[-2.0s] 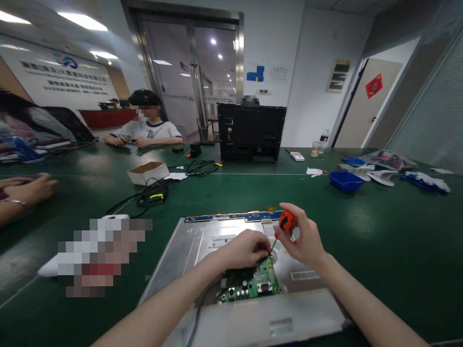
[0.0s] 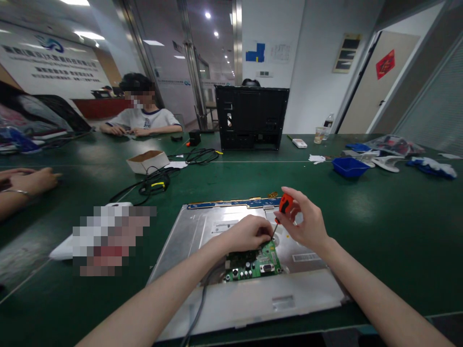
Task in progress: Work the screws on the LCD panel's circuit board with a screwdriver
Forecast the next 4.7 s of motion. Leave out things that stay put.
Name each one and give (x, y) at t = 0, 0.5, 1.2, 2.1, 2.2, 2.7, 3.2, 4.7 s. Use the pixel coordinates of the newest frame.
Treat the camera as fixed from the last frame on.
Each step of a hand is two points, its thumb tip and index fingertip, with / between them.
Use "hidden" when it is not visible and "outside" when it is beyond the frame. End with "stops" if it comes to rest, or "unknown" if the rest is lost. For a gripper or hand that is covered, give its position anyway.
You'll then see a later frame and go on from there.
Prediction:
right hand: (278, 212)/(280, 189) (280, 211)/(281, 190) (281, 212)/(281, 194) (279, 212)/(290, 198) (280, 212)/(286, 197) (277, 214)/(285, 197) (280, 211)/(281, 193) (282, 207)/(281, 192)

